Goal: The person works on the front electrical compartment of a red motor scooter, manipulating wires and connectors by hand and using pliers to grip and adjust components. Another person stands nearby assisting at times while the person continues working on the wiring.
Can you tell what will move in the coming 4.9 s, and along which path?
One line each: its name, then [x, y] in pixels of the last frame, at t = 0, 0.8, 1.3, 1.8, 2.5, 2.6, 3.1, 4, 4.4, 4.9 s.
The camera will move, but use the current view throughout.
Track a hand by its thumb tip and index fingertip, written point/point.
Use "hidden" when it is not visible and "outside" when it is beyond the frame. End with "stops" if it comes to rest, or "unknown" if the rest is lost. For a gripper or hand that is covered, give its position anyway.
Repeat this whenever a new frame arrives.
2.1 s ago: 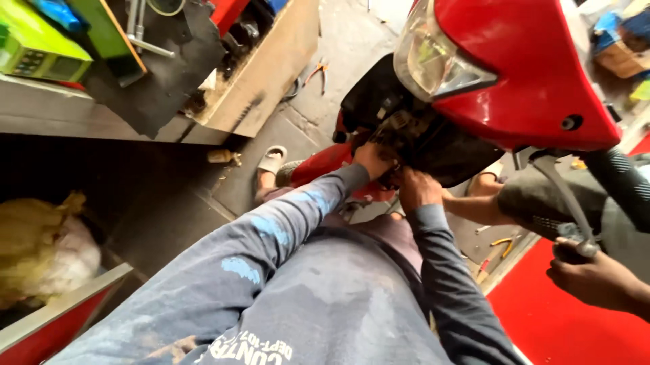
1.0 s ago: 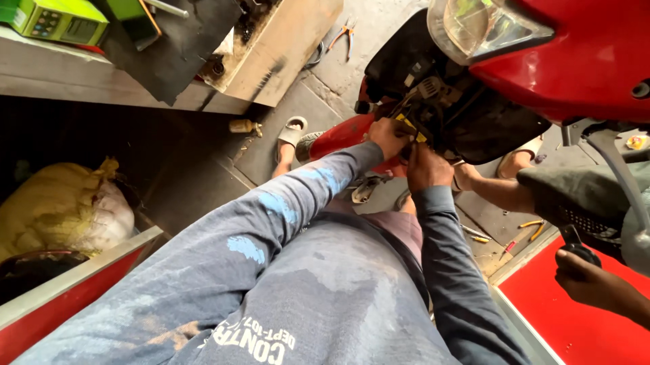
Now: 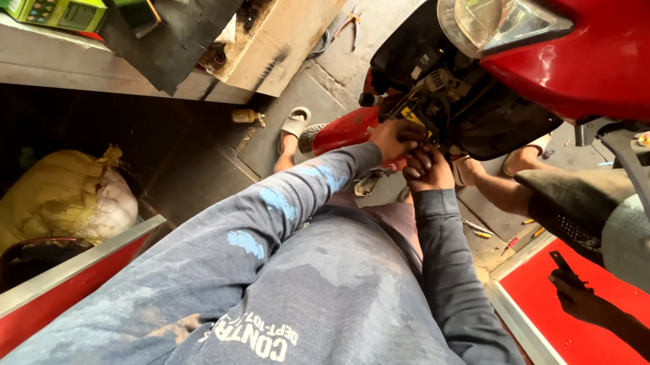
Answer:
left hand: [413, 143]/[420, 131] [421, 132]/[429, 129] [414, 142]/[415, 137] [414, 137]/[417, 132] [415, 137]/[419, 131] [415, 137]/[418, 130] [415, 140]/[418, 133] [416, 145]/[420, 137] [389, 117]/[388, 96] [377, 110]/[374, 104]
right hand: [427, 145]/[424, 148] [439, 126]/[441, 118] [424, 148]/[418, 142] [428, 151]/[432, 152] [422, 144]/[423, 143] [423, 148]/[426, 146] [421, 142]/[423, 142] [392, 330]/[385, 331] [400, 317]/[391, 318] [432, 353]/[431, 349]

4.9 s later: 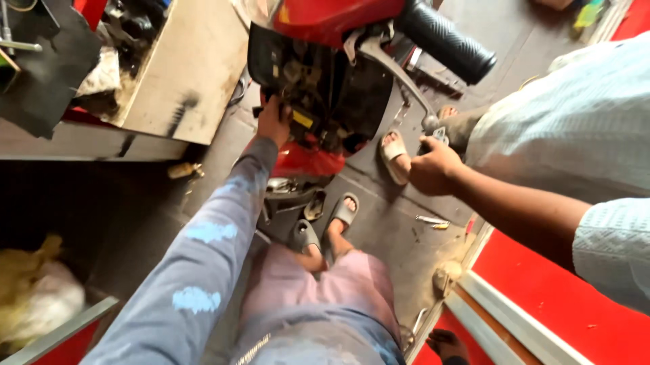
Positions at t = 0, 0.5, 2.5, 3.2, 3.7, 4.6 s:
left hand: [287, 106]/[282, 101] [290, 111]/[285, 99] [304, 157]/[299, 147] [314, 137]/[310, 129] [313, 135]/[314, 128] [317, 131]/[317, 124]
right hand: [419, 340]/[418, 337] [427, 186]/[424, 175] unknown

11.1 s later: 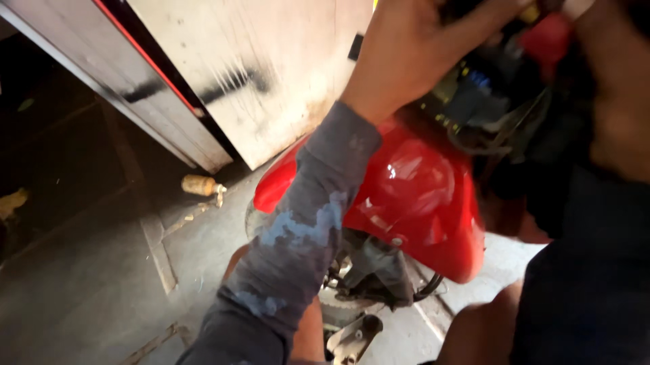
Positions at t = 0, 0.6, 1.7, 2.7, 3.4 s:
left hand: [509, 12]/[507, 10] outside [552, 2]/outside outside outside

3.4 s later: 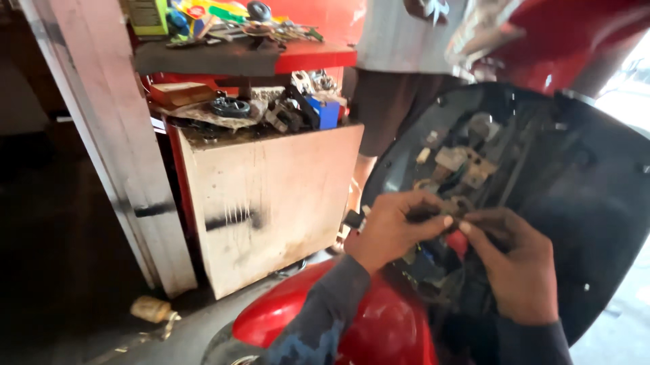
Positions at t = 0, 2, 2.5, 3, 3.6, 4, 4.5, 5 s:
red-handled needle-nose pliers: hidden hidden hidden hidden [527, 277] [506, 261] [505, 249] [512, 247]
thin electrical wire with connector: [456, 216] [434, 197] [442, 198] [444, 203] [450, 205] [447, 209] [450, 206] [455, 208]
left hand: [447, 221]/[448, 208] [428, 205]/[432, 196] [435, 206]/[441, 197] [437, 211]/[443, 201] [437, 214]/[443, 203] [437, 218]/[442, 204] [439, 218]/[445, 205] [442, 215]/[449, 204]

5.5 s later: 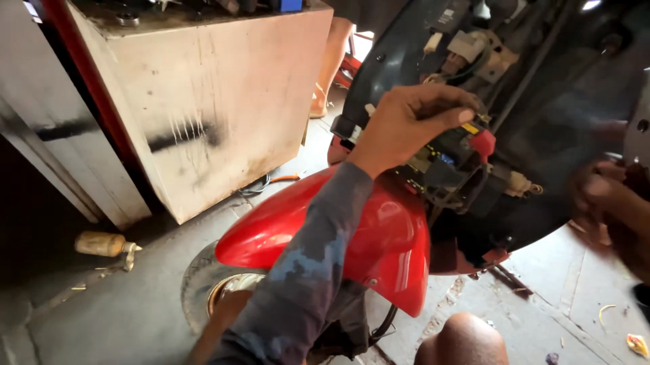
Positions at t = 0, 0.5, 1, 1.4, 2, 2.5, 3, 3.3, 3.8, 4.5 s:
red-handled needle-nose pliers: [638, 157] [559, 95] [572, 110] [584, 123] [575, 107] [649, 124] [619, 126] [607, 124] [610, 129] [565, 142]
thin electrical wire with connector: [477, 112] [485, 116] [475, 114] [491, 120] [484, 135] [511, 147] [507, 144] [507, 136] [512, 142] [502, 137]
left hand: [464, 117]/[474, 103] [471, 121]/[474, 105] [458, 123]/[460, 114] [481, 131]/[478, 119] [470, 139]/[472, 125] [498, 161]/[500, 137] [495, 151]/[495, 129] [494, 145]/[492, 128] [492, 148]/[496, 135] [479, 132]/[476, 120]
right hand: [612, 187]/[604, 193] [494, 124]/[505, 113] [494, 121]/[489, 107] [515, 140]/[536, 132] [506, 147]/[535, 143] [519, 149]/[534, 137] [518, 153]/[529, 138] [525, 152]/[534, 136] [528, 157]/[533, 145] [532, 162]/[526, 148]

